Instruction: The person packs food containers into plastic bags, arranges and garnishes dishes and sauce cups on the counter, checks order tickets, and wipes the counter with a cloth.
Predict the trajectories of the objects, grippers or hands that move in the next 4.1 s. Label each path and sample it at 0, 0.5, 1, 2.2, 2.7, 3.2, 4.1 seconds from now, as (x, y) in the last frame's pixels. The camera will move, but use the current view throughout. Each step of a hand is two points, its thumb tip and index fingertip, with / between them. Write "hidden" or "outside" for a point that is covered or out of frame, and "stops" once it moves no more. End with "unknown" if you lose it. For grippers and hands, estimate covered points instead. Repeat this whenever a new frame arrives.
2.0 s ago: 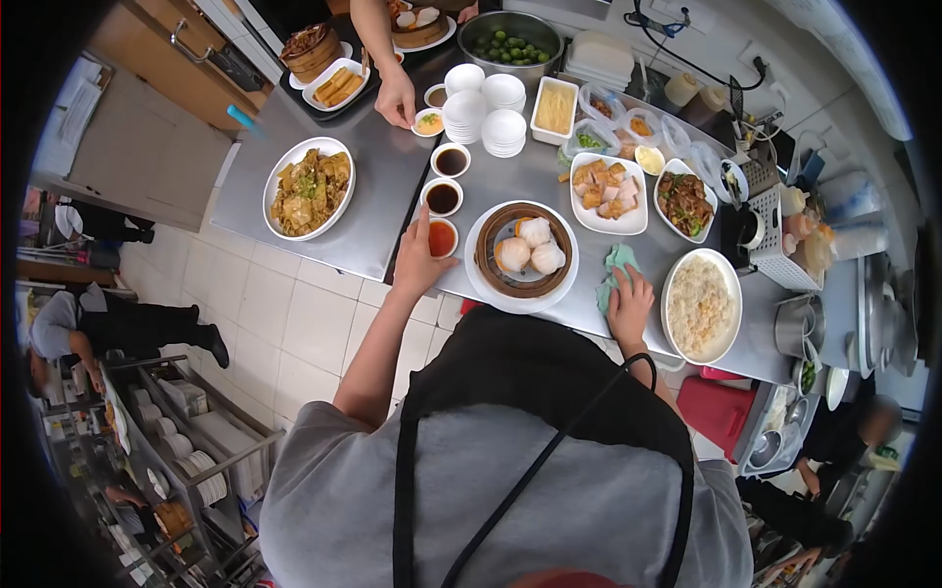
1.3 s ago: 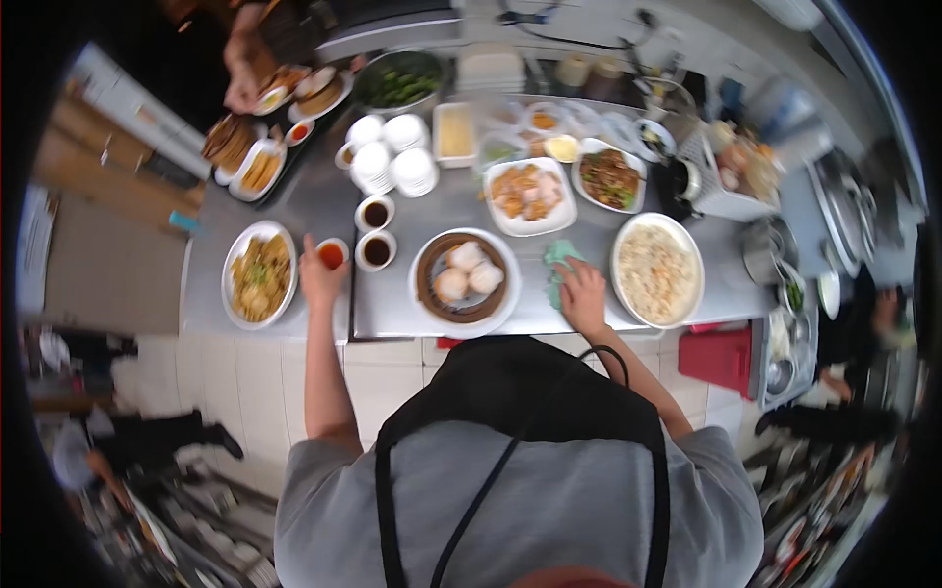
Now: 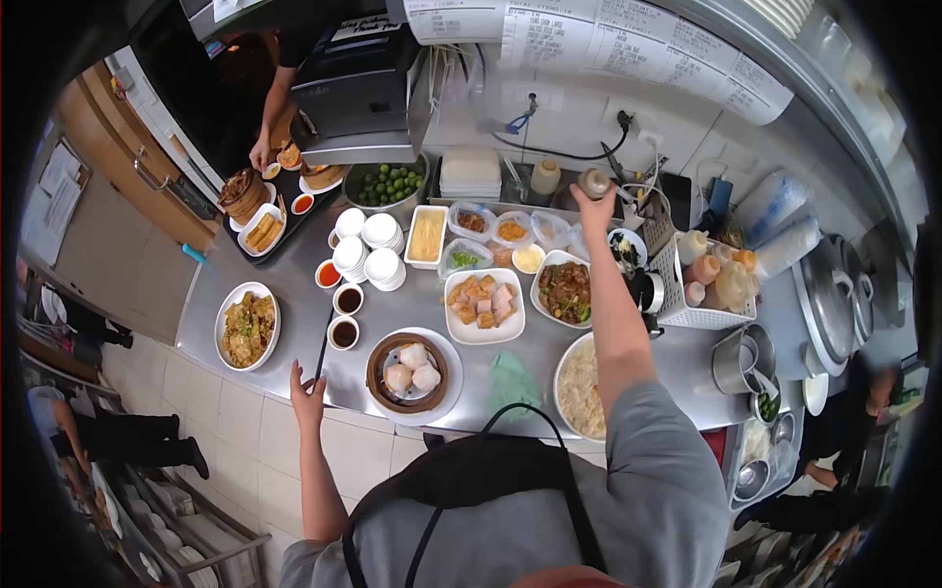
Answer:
squeeze bottle of brown sauce: (593, 185) (517, 333) (497, 346) (578, 179) (571, 185) stops
small empty white sauce dish: hidden hidden hidden (298, 291) (298, 291) (298, 291) (297, 316)
left hand: (323, 381)/(294, 361) (330, 346)/(307, 319) (331, 361)/(310, 333) (317, 408)/(296, 389) (328, 373)/(316, 358) (295, 301)/(289, 309) (298, 323)/(296, 322)
right hand: (573, 186)/(604, 177) (496, 342)/(507, 278) (465, 368)/(437, 346) (559, 182)/(591, 170) (528, 277)/(527, 273) (509, 394)/(499, 391) (502, 397)/(491, 388)

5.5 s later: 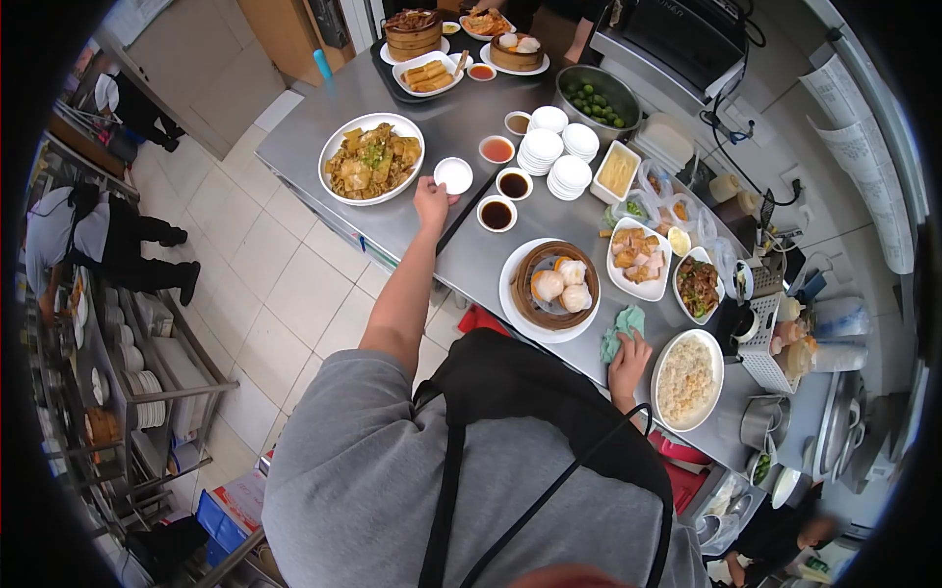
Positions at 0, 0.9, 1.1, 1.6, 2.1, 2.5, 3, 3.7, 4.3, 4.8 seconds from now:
green cleaning cloth: (623, 329) (615, 331) (608, 324) (626, 361) (655, 336) (659, 296) (634, 347) (624, 322) (611, 359) (715, 456)
small empty white sauce dish: (453, 176) hidden hidden (643, 286) (644, 268) (645, 314) (569, 215) (557, 217) stops
left hand: (444, 185)/(440, 180) (638, 297)/(623, 303) (637, 298)/(620, 300) (651, 263)/(639, 264) (643, 264)/(653, 275) (652, 323)/(658, 322) (568, 202)/(559, 197) (553, 220)/(549, 208) (621, 276)/(622, 261) (626, 385)/(631, 372)
right hand: (624, 348)/(622, 335) (614, 347)/(631, 324) (608, 341)/(626, 323) (645, 353)/(642, 343) (678, 335)/(670, 339) (685, 297)/(672, 294) (649, 340)/(652, 342) (629, 332)/(634, 317) (603, 386)/(611, 366) (714, 465)/(726, 461)

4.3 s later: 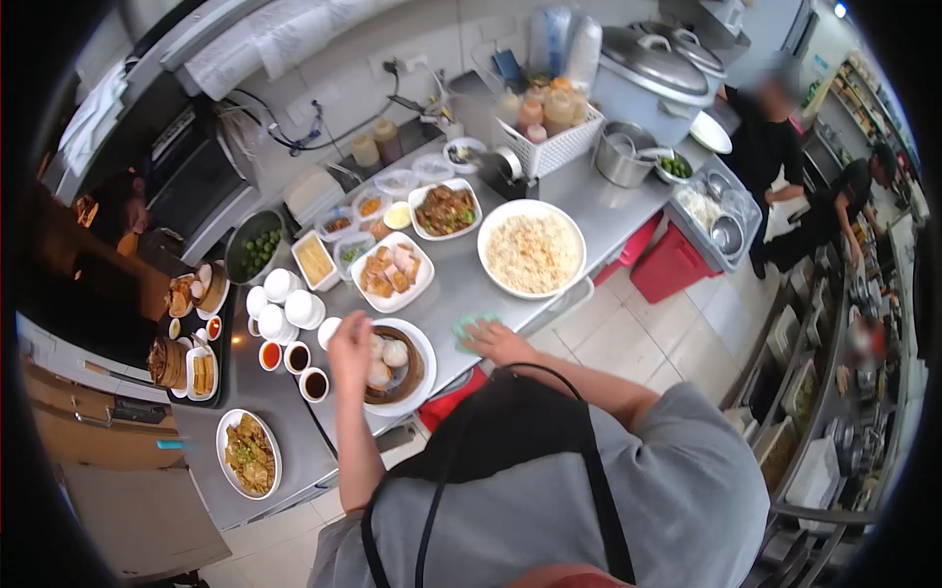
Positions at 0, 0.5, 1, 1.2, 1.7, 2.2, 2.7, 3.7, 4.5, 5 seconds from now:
green cleaning cloth: (473, 329) (632, 227) (606, 276) (595, 295) (599, 262) (601, 229) (603, 198) stops
white plate of fried rice: (531, 248) (531, 248) (529, 251) (534, 248) (593, 245) (572, 249) (511, 280) (490, 276) stops
left hand: (367, 322)/(359, 313) (484, 337)/(476, 327) (512, 282)/(496, 271) (526, 284)/(513, 271) (575, 288)/(563, 265) (557, 297)/(543, 275) (503, 329)/(488, 313) (460, 469)/(459, 463) (456, 464)/(453, 461) (466, 471)/(462, 468)
right hand: (489, 351)/(468, 340) (636, 235)/(637, 220) (592, 273)/(581, 260) (605, 289)/(597, 283) (601, 217)/(578, 220) (586, 237)/(563, 241) (615, 194)/(609, 200) (602, 275)/(596, 275) (574, 284)/(565, 276) (560, 288)/(553, 287)

